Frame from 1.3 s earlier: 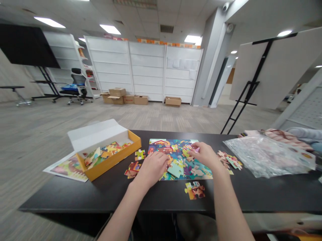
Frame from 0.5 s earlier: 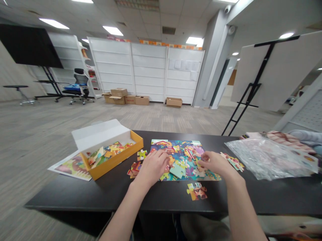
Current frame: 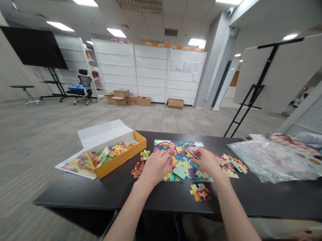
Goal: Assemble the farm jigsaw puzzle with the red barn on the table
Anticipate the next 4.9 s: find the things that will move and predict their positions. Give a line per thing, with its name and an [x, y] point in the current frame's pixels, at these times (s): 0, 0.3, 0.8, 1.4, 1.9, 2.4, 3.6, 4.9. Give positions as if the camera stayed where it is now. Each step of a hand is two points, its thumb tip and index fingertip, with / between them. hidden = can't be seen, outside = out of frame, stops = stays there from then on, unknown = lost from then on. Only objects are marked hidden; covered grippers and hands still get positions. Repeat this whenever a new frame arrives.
red barn roof puzzle piece: [194, 153] [185, 156] [174, 161] [169, 148] [173, 150] [174, 149] [170, 148] [172, 148]
left hand: [169, 159]/[171, 161] [172, 161]/[174, 156] [170, 169]/[176, 160] [158, 157]/[160, 145] [164, 151]/[167, 146] [165, 151]/[169, 148] stops
right hand: [193, 158]/[195, 156] [189, 154]/[189, 152] [178, 159]/[178, 159] [170, 153]/[173, 151] [174, 155]/[175, 150] [175, 155]/[174, 149] [173, 151]/[170, 149] [174, 150]/[168, 149]

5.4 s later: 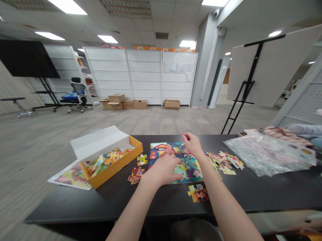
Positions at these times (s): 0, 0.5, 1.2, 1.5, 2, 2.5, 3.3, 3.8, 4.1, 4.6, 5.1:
red barn window puzzle piece: [186, 153] [187, 151] [185, 151] [186, 149] [160, 148] [159, 146] [153, 152] [155, 151] stops
left hand: [182, 175]/[180, 166] [176, 183]/[180, 169] [173, 165]/[173, 162] [170, 161]/[171, 160] [163, 153]/[163, 146] [161, 153]/[159, 144] [151, 155]/[154, 149] [151, 155]/[156, 150] [150, 154]/[156, 150] [152, 154]/[156, 150] [152, 155]/[159, 150]
right hand: [183, 135]/[181, 136] [187, 156]/[190, 152] [186, 148]/[187, 148] [188, 145]/[189, 147] [165, 151]/[165, 147] [164, 147]/[167, 147] [171, 151]/[170, 153] stops

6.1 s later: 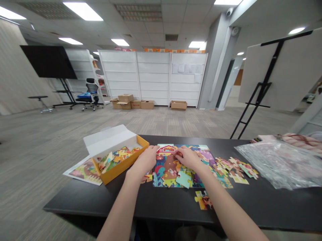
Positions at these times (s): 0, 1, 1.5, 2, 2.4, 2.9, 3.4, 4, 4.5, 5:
red and orange barn puzzle piece: hidden [155, 161] [162, 159] [167, 157] [171, 158] stops
left hand: [154, 154]/[159, 149] [152, 159]/[154, 158] [159, 158]/[161, 155] [163, 160]/[164, 156] [169, 160]/[166, 158] [170, 163]/[168, 159] [170, 163]/[170, 158] [172, 163]/[173, 156] [172, 163]/[171, 159] [172, 162]/[169, 160]
right hand: [177, 155]/[177, 155] [179, 151]/[179, 153] [178, 151]/[177, 154] [177, 152]/[176, 154] [178, 154]/[174, 155] [173, 163]/[173, 159] [174, 163]/[172, 159] [175, 163]/[174, 158] [183, 154]/[180, 154] [182, 152]/[181, 153]

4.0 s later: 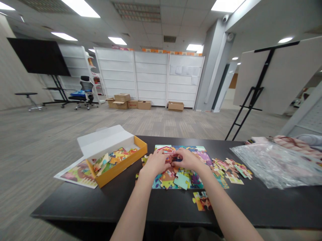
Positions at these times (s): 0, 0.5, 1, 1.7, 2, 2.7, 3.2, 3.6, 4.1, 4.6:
red and orange barn puzzle piece: [169, 159] [170, 159] [169, 158] [162, 158] stops
brown and lime puzzle piece: [144, 180] [144, 180] [144, 180] [144, 180] [141, 180] [156, 163] [156, 163] [135, 185] [131, 188] [131, 188]
left hand: [169, 165]/[171, 157] [170, 164]/[169, 160] [169, 164]/[167, 161] [143, 172]/[144, 165] [138, 186]/[142, 173] [159, 156]/[158, 157] [157, 155]/[158, 156] [140, 170]/[144, 171] [145, 165]/[147, 157] [151, 170]/[153, 160]
right hand: [173, 164]/[171, 159] [181, 155]/[178, 155] [180, 153]/[178, 154] [179, 152]/[177, 151] [179, 152]/[177, 152] stops

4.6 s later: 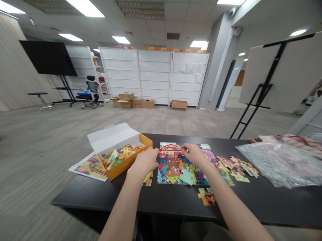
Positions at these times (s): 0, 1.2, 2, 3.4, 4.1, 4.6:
mint green puzzle piece: [187, 177] [187, 177] [187, 177] [187, 177] [190, 177] [168, 163]
yellow-green puzzle piece with dark spot: [156, 159] [149, 160] stops
left hand: [157, 166]/[159, 156] [177, 183]/[178, 176] [161, 185]/[167, 171] [177, 184]/[178, 166] [192, 187]/[194, 171] [169, 169]/[169, 160]
right hand: [183, 149]/[181, 150] [182, 150]/[181, 152] [182, 151]/[181, 153] [188, 143]/[185, 143] [202, 155]/[199, 156] [192, 177]/[190, 165]

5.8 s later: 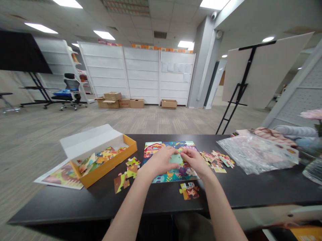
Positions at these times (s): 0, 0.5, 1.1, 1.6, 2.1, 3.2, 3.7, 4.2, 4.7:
mint green puzzle piece: [176, 159] [164, 149] [160, 152] [172, 164] [173, 178] [173, 184] stops
red white-striped puzzle piece: hidden hidden [180, 160] [185, 158] [183, 156] [168, 155] [156, 160] stops
left hand: [179, 166]/[179, 155] [168, 154]/[168, 144] [163, 157]/[163, 147] [176, 172]/[177, 160] [176, 190]/[179, 175] [168, 163]/[169, 155] [145, 159]/[148, 155] [145, 160]/[150, 158] [148, 159]/[152, 159]
right hand: [179, 153]/[180, 156] [174, 164]/[174, 159] [181, 159]/[182, 166] [187, 150]/[187, 154] [186, 155]/[184, 147] [174, 155]/[171, 152] [167, 162]/[164, 160] [165, 165]/[161, 165] [168, 163]/[165, 162]

